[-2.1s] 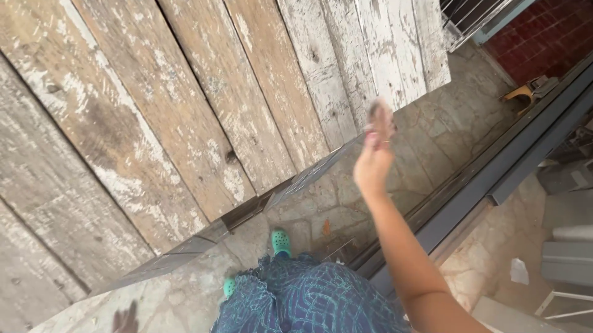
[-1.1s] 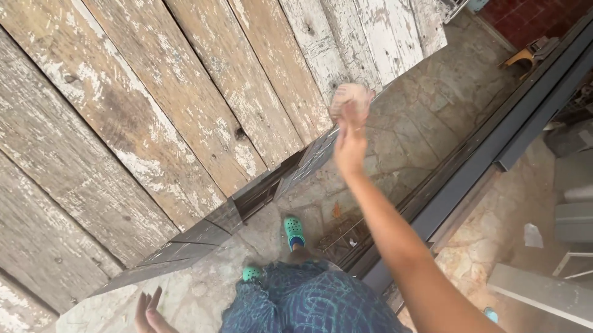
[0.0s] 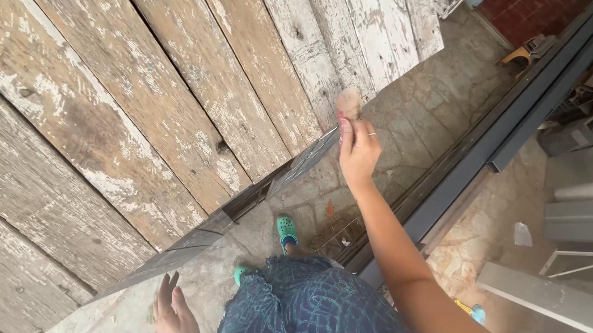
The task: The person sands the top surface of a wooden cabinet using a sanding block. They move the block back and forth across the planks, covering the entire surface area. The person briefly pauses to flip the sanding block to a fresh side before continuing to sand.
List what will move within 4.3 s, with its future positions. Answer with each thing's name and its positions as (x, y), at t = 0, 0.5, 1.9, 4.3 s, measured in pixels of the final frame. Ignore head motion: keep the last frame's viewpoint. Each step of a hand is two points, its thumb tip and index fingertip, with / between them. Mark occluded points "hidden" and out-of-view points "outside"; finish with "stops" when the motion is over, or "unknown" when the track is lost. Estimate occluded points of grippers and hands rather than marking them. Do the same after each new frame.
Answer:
folded brown sandpaper: (349, 105) (310, 89) (319, 86) outside
left hand: (175, 290)/(165, 275) (202, 275)/(191, 265) (197, 271)/(183, 261) outside
right hand: (346, 124)/(346, 122) (267, 84)/(269, 93) (293, 94)/(294, 100) outside

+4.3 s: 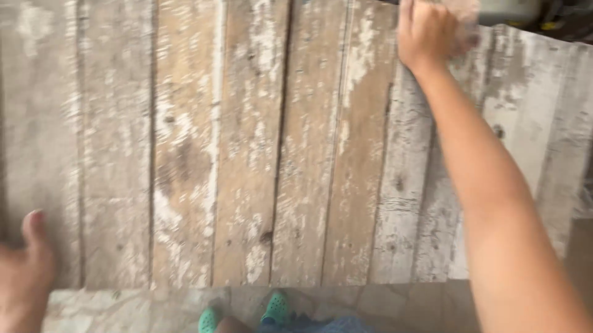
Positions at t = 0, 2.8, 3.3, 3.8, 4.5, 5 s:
folded brown sandpaper: (459, 20) (438, 55) (434, 51) (441, 17) (430, 42) (421, 66)
left hand: (37, 216)/(12, 229) outside unknown
right hand: (401, 6)/(409, 28) (393, 65)/(404, 83) (383, 87)/(394, 93) (384, 32)/(404, 59) (385, 63)/(409, 86) (374, 92)/(398, 111)

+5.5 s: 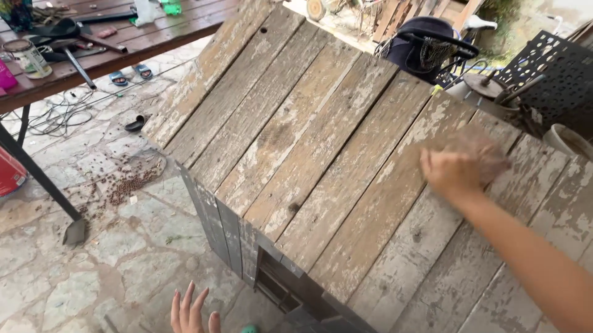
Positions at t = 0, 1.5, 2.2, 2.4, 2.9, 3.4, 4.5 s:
folded brown sandpaper: (476, 155) (496, 124) (494, 123) (495, 119) (465, 135) (445, 135) (477, 121)
right hand: (423, 151)/(434, 180) (448, 115)/(457, 147) (440, 118)/(453, 150) (447, 114)/(459, 145) (414, 148)/(433, 169) (407, 143)/(424, 159) (429, 122)/(443, 146)

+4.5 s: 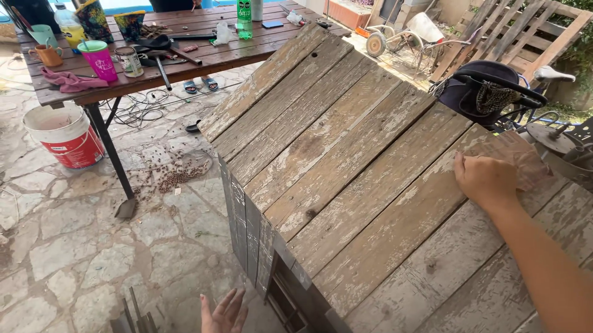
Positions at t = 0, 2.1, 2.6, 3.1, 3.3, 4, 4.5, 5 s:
folded brown sandpaper: (511, 160) (477, 236) (520, 229) (580, 191) (524, 184) (583, 171) (565, 165) (536, 174)
right hand: (458, 155)/(472, 181) (445, 227)/(452, 244) (478, 217)/(480, 244) (504, 178)/(513, 200) (476, 180)/(487, 195) (508, 166)/(524, 201) (491, 165)/(511, 200) (485, 177)/(506, 209)

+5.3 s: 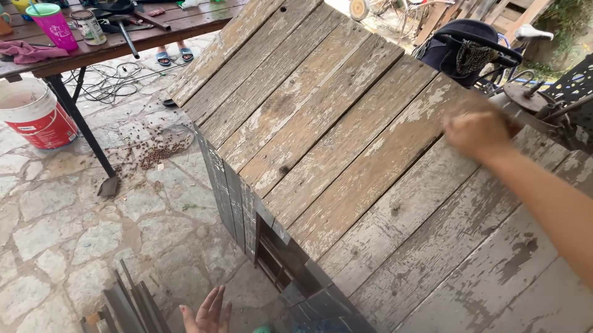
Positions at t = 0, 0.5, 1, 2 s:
folded brown sandpaper: (485, 112) (494, 123) (377, 191) (379, 193)
left hand: (178, 307)/(217, 291) (174, 307)/(214, 292) (189, 307)/(228, 291) (186, 316)/(227, 299)
right hand: (443, 121)/(460, 149) (436, 128)/(447, 156) (347, 212)/(362, 225) (345, 215)/(359, 227)

